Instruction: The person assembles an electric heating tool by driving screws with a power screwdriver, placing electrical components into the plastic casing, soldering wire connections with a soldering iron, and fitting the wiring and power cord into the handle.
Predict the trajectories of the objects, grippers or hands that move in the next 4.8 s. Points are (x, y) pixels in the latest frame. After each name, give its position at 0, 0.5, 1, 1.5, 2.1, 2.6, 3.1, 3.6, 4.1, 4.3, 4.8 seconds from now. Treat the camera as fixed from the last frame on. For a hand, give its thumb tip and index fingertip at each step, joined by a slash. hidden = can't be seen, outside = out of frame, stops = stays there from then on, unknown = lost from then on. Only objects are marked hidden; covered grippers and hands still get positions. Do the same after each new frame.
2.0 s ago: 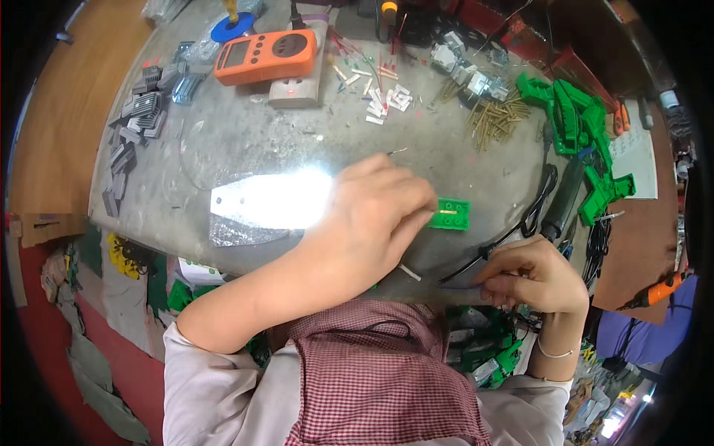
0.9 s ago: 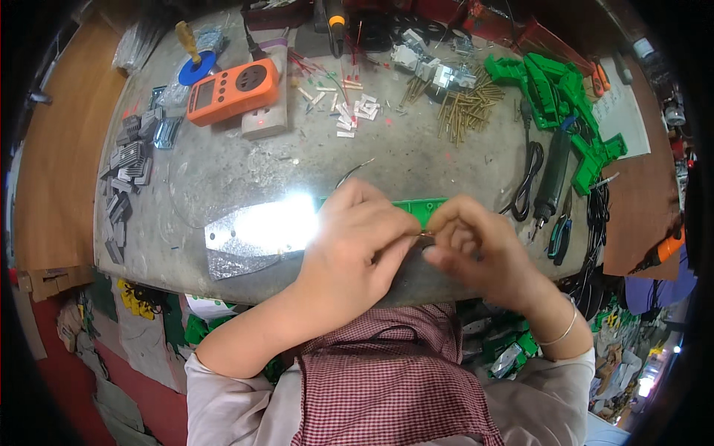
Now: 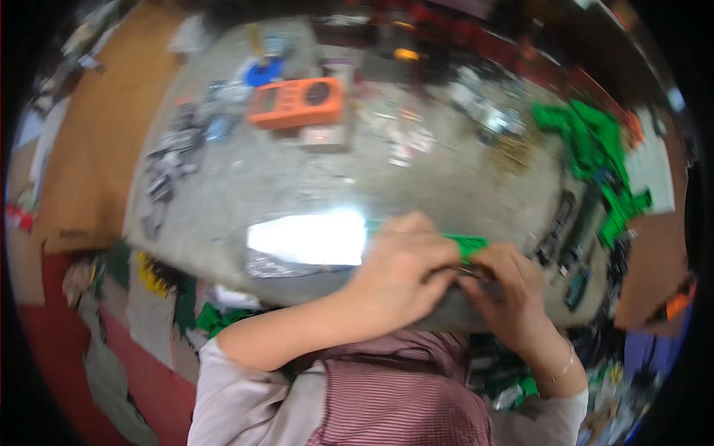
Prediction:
green tool casing with metal heating plate: (368, 236) (368, 236) (368, 236) (368, 236) (368, 236) (379, 245) (377, 244) (364, 243) (391, 239) (387, 244) (389, 251)
black power cord: (549, 243) (549, 237) (546, 235) (526, 259) (543, 253) stops
grey ribbed plastic insert: hidden hidden hidden (281, 279) (351, 296) (362, 304) (367, 303) (355, 297) stops
blue solder spool: (263, 74) (263, 74) (263, 74) (263, 74) (263, 74) (263, 74) (263, 74) (263, 74) (263, 74) (263, 74) (280, 76)
strand of solder wire: (225, 198) (225, 198) (225, 198) (225, 198) (225, 198) (225, 198) (228, 200) (232, 201) (235, 203) (231, 205) (212, 155)
left hand: (446, 273)/(451, 264) (307, 192)/(305, 169) (187, 178)/(173, 153) (271, 298)/(295, 237) (349, 312)/(338, 272) (355, 311)/(354, 292) (351, 315)/(355, 292) (335, 323)/(354, 311) (246, 225)/(246, 216) (232, 216)/(231, 213) (202, 180)/(204, 179)
right hand: (463, 277)/(473, 268) (531, 254)/(521, 277) (511, 252)/(520, 267) (502, 280)/(510, 289) (487, 255)/(497, 231) (463, 265)/(473, 234) (460, 269)/(473, 239) (457, 274)/(467, 243) (477, 275)/(486, 238) (478, 276)/(482, 236) (256, 55)/(259, 20)

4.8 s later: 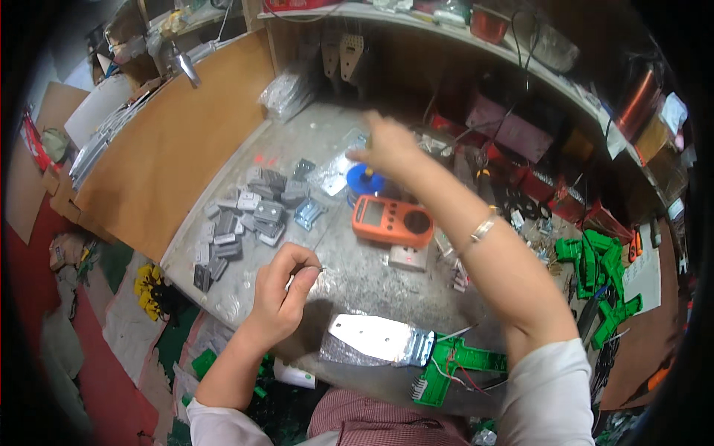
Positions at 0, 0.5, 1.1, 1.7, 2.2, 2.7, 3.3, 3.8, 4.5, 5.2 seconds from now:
blue solder spool: (365, 182) (398, 158) stops
strand of solder wire: (320, 251) (314, 260) (308, 271) (351, 298) (336, 298) (331, 294) (343, 325) (357, 316) (346, 314) (333, 314)
black and orange soldering iron: (484, 181) (482, 191) (480, 203) (557, 295) (549, 292) (545, 292) (587, 321) (563, 363) (564, 362) (541, 360)
right hand: (354, 157)/(362, 123) (399, 129)/(392, 93) (478, 209)/(476, 173) (566, 279)/(565, 273) (555, 278)/(555, 274) (553, 278)/(553, 273) (602, 299)/(597, 294) (581, 334)/(579, 331) (577, 337)/(577, 331) (558, 334)/(556, 331)

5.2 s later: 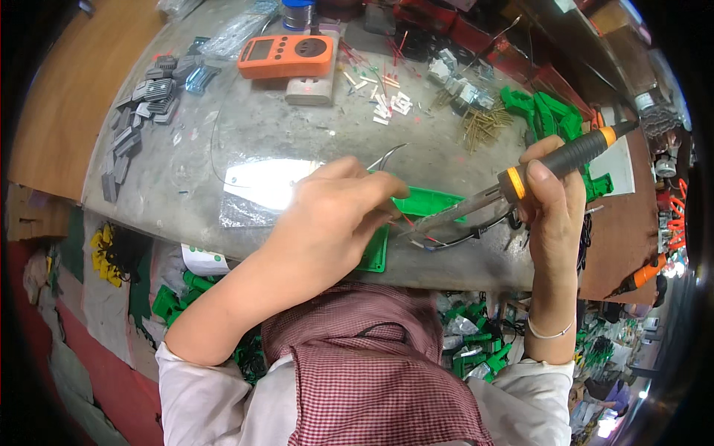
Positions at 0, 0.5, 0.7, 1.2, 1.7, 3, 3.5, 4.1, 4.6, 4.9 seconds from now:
strand of solder wire: (212, 156) (212, 150) (197, 157) (191, 164) stops
black and orange soldering iron: (517, 183) (512, 179) (516, 180) (553, 124) (427, 7) (404, 13) stops
small white insulating sleeve: hidden hidden hidden hidden hidden hidden hidden (416, 150) (406, 161) (370, 166)
left hand: (376, 218)/(398, 194) (382, 223)/(404, 196) (344, 196)/(364, 169) (374, 240)/(390, 217) (384, 235)/(399, 219) (368, 229)/(374, 201) (381, 181)/(380, 171) (383, 175)/(380, 172) (381, 183)/(385, 170) (373, 193)/(370, 146)
right hand: (530, 162)/(526, 162) (523, 164)/(521, 160) (527, 163)/(520, 165) (565, 121)/(552, 125) (423, 27)/(427, 5) (428, 247)/(425, 224) (384, 126)/(388, 118) (424, 156)/(420, 152) (412, 175)/(410, 171) (397, 174)/(394, 162)

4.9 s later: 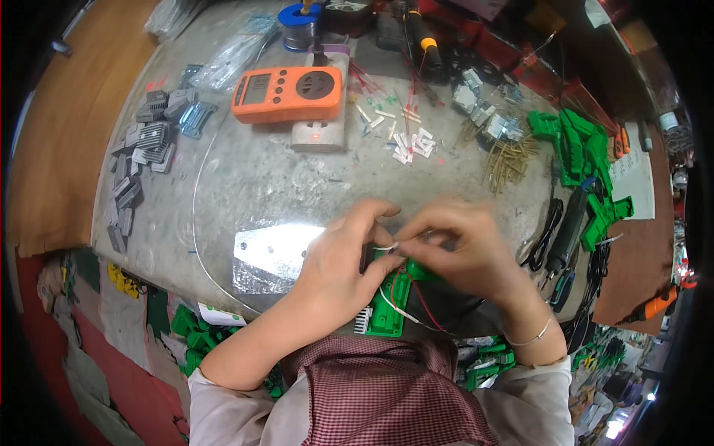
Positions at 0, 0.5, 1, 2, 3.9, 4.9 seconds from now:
green tool casing with metal heating plate: (385, 284) (385, 284) (385, 284) (385, 284) (380, 263) (395, 271)
black power cord: (535, 254) (535, 254) (535, 254) (544, 241) (537, 251) (537, 251)
small white insulating sleeve: hidden hidden (460, 335) (485, 270) (441, 244) (441, 244)
left hand: (389, 256)/(387, 209) (398, 262)/(398, 243) (408, 336)/(423, 283) (429, 274)/(437, 268) (368, 300)/(370, 255) (357, 332)/(372, 315)
right hand: (416, 241)/(413, 228) (401, 152)/(403, 151) (457, 335)/(462, 323) (482, 268)/(485, 258) (505, 202)/(502, 190) (501, 348)/(482, 324)

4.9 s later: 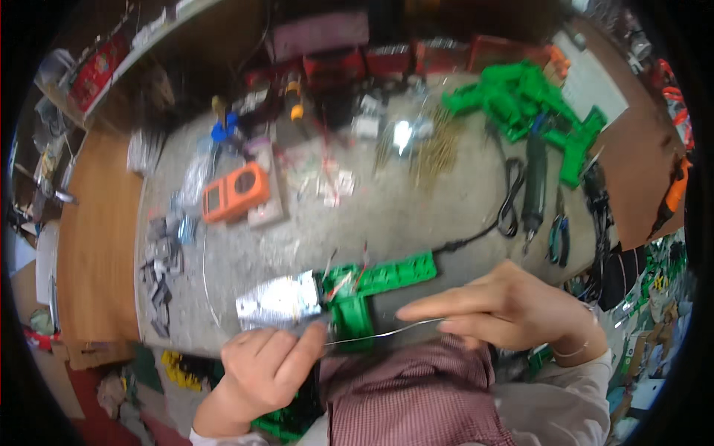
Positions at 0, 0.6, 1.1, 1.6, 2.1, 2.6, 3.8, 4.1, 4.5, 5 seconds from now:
metal thermostat with probe: (457, 328) (433, 308) (387, 293) hidden hidden hidden (398, 383) (410, 363) (400, 318) (378, 299)
left hand: (314, 343)/(312, 326) (316, 323)/(303, 279) (319, 322)/(308, 264) (307, 324)/(308, 274) (309, 317)/(310, 270) (322, 313)/(327, 294) (357, 350)/(360, 334) (362, 346)/(358, 333) (353, 339)/(350, 331) (340, 325)/(329, 324)
right hand: (448, 331)/(409, 313) (465, 316)/(444, 307) (427, 296)/(402, 290) (419, 302)/(393, 296) (379, 329)/(359, 299) (393, 323)/(356, 293) (368, 356)/(363, 305) (393, 384)/(399, 339) (400, 335)/(389, 300) (390, 319)/(380, 280)

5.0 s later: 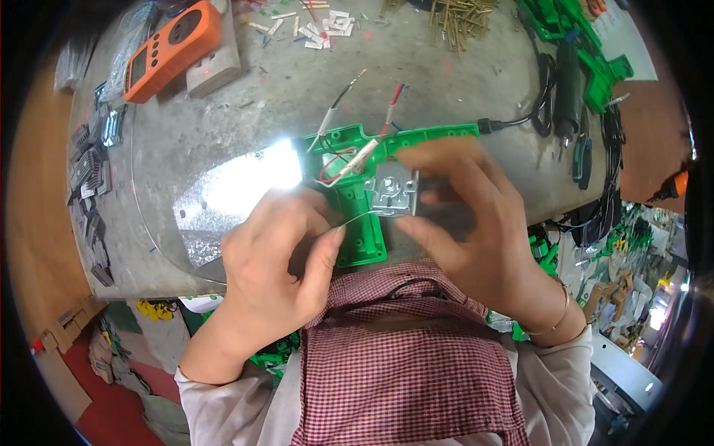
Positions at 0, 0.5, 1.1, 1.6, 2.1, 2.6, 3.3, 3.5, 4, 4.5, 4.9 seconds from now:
strand of solder wire: (134, 195) (134, 195) (134, 195) (134, 195) (134, 195) (134, 195) (134, 195) (134, 195) (143, 238) (163, 250) (129, 224)
black and orange soldering iron: hidden hidden hidden hidden hidden hidden outside outside outside (532, 114) (483, 116)
metal thermostat with probe: (394, 190) (365, 204) (353, 207) (355, 219) (359, 216) (366, 215) (356, 219) (359, 220) (350, 222) stops
left hand: (331, 233)/(315, 233) (335, 249)/(303, 250) (353, 266)/(323, 226) (346, 250)/(344, 225) (345, 241)/(347, 226) (350, 252)/(358, 242) (350, 249)/(345, 238) (357, 253)/(351, 237) (235, 291)/(216, 277) (268, 303)/(268, 297) (253, 220)/(273, 194)
right hand: (409, 222)/(402, 159) (389, 220)/(372, 201) (372, 230)/(361, 209) (398, 225)/(378, 197) (388, 186)/(392, 176) (385, 193)/(373, 189) (461, 76)/(435, 51) outside unknown

